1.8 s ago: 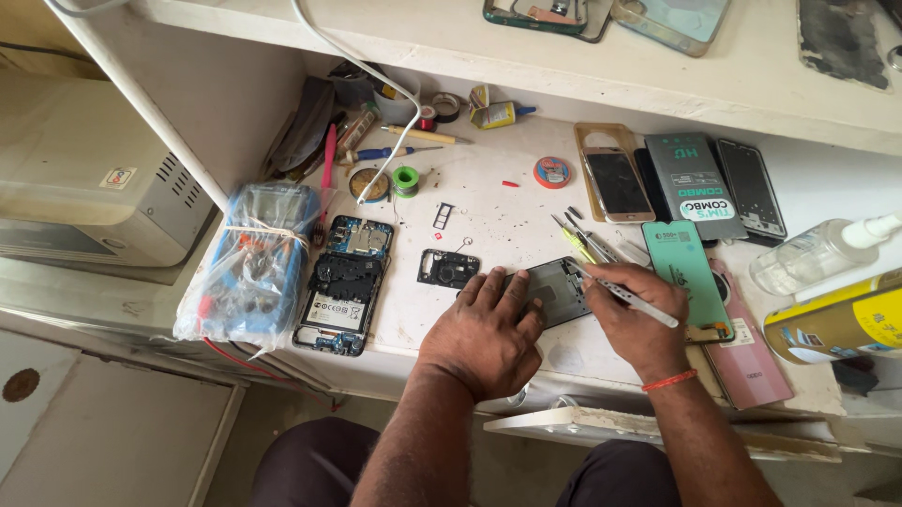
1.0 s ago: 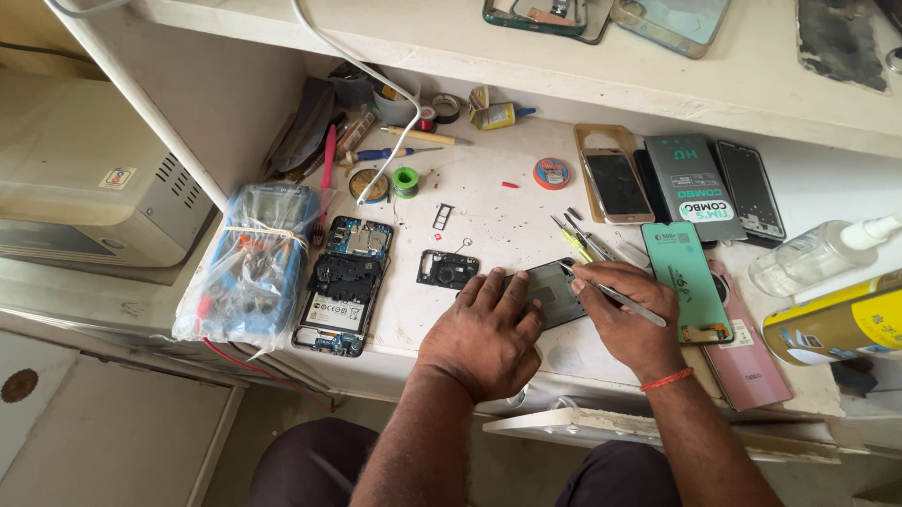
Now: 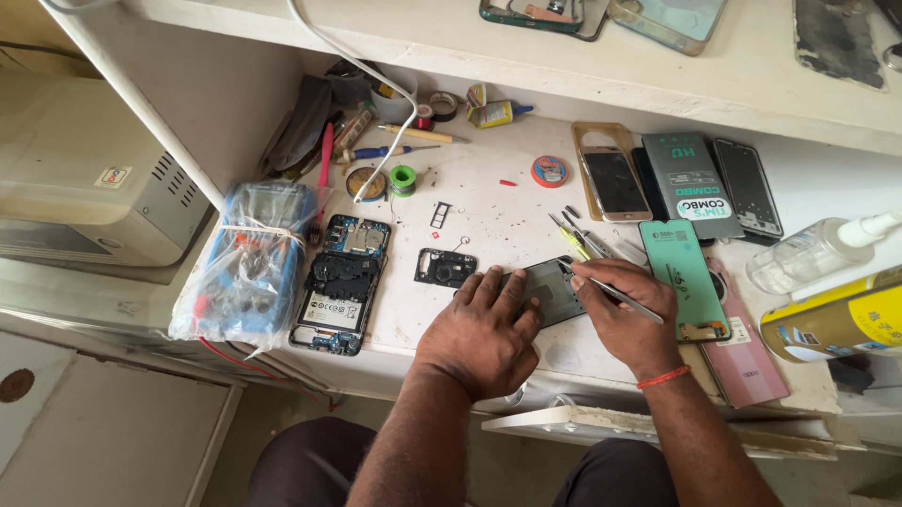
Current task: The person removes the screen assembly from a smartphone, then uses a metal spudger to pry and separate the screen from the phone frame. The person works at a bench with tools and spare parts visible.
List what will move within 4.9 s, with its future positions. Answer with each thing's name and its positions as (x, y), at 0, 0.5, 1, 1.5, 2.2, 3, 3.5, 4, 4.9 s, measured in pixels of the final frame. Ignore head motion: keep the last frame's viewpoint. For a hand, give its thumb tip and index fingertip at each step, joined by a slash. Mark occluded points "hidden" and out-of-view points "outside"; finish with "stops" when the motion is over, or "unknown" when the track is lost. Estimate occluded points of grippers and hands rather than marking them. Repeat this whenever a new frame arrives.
thin metal spudger blade: (615, 293) (615, 293) (621, 294) (623, 297) (591, 312) (605, 300) (615, 299) (612, 298) (606, 298)

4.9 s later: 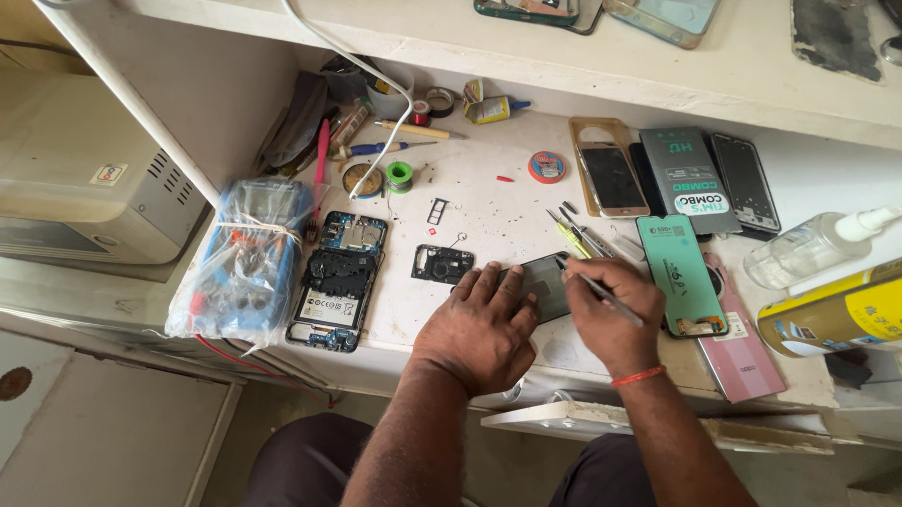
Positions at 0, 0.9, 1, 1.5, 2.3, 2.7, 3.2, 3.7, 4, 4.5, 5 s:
thin metal spudger blade: (603, 293) (579, 311) (583, 307) (582, 306) (569, 309) (605, 294) (633, 327) (653, 347) (653, 348) (611, 358) (584, 360)
right hand: (572, 274)/(572, 263) (550, 285)/(547, 273) (555, 283)/(552, 271) (561, 280)/(558, 268) (547, 291)/(540, 278) (580, 269)/(580, 261) (601, 299)/(603, 292) (610, 324)/(613, 314) (604, 326)/(607, 317) (563, 340)/(560, 329) (539, 349)/(537, 337)

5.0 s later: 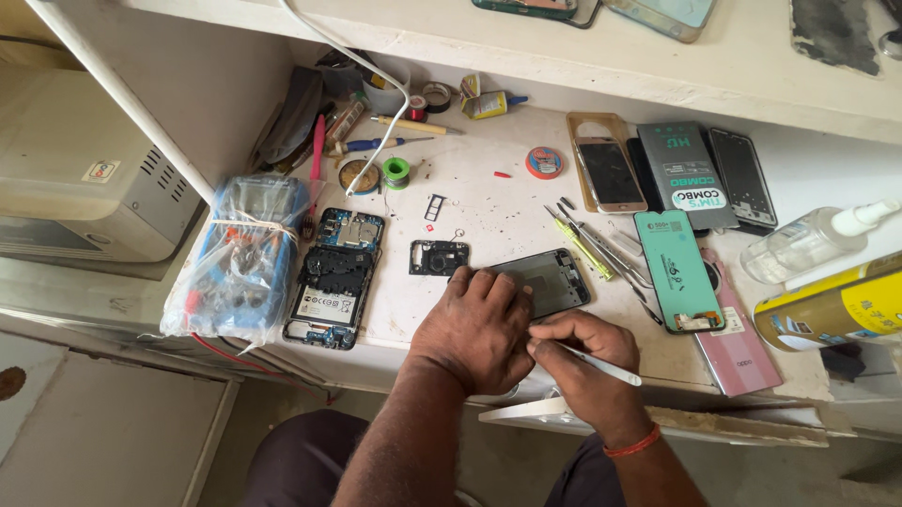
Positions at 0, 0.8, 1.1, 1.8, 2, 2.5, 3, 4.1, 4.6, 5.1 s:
thin metal spudger blade: (582, 356) (616, 329) (638, 342) (573, 339) (575, 334) (599, 346) (538, 315) (522, 305) stops
left hand: (526, 352)/(522, 289) (540, 338)/(517, 308) (540, 343)/(519, 315) (525, 343)/(527, 311) (528, 360)/(515, 313) (480, 317)/(448, 311) (477, 324)/(454, 316) (473, 325)/(448, 318) stops
right hand: (538, 345)/(535, 333) (578, 331)/(576, 324) (598, 330)/(594, 322) (556, 304)/(552, 285) (554, 301)/(552, 282) (581, 302)/(576, 277) (511, 311)/(507, 301) (494, 304)/(492, 291) (495, 302)/(494, 291) (501, 297)/(504, 288)

